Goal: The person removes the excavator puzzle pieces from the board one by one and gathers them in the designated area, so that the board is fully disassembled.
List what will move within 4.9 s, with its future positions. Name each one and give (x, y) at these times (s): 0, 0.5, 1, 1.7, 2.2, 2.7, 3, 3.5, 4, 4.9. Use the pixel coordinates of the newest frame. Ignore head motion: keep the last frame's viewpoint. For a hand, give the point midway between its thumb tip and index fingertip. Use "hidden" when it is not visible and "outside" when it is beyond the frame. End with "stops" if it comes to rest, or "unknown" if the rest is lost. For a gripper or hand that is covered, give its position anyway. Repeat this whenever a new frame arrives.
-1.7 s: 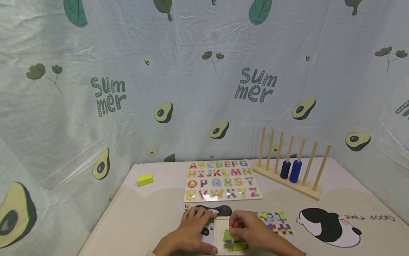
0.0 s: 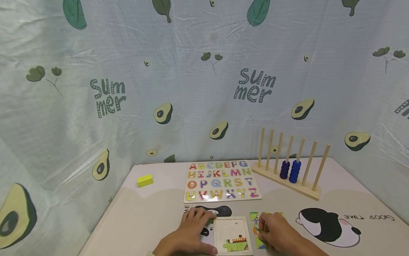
green edge puzzle piece: (231, 246) (231, 246) (231, 246) (230, 246) (230, 245) (229, 246) (230, 246) (243, 240) (264, 238) (275, 243)
right hand: (257, 236) (254, 232) (234, 238) (229, 247) (230, 245) (228, 244) (228, 241) (243, 233) (263, 233) (270, 238)

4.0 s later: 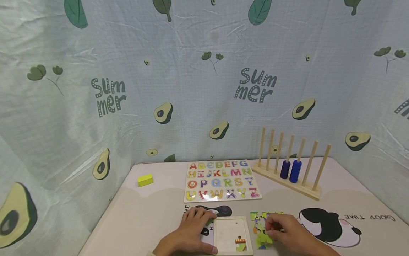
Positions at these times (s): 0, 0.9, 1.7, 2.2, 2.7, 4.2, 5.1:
green edge puzzle piece: (265, 238) (275, 242) (275, 244) hidden hidden hidden (276, 245)
green corner puzzle piece with orange stripe: (241, 245) (241, 245) (241, 245) (241, 245) (241, 244) (269, 243) (288, 242)
right hand: (264, 233) (271, 237) (270, 240) (254, 236) (235, 245) (254, 228) (282, 232)

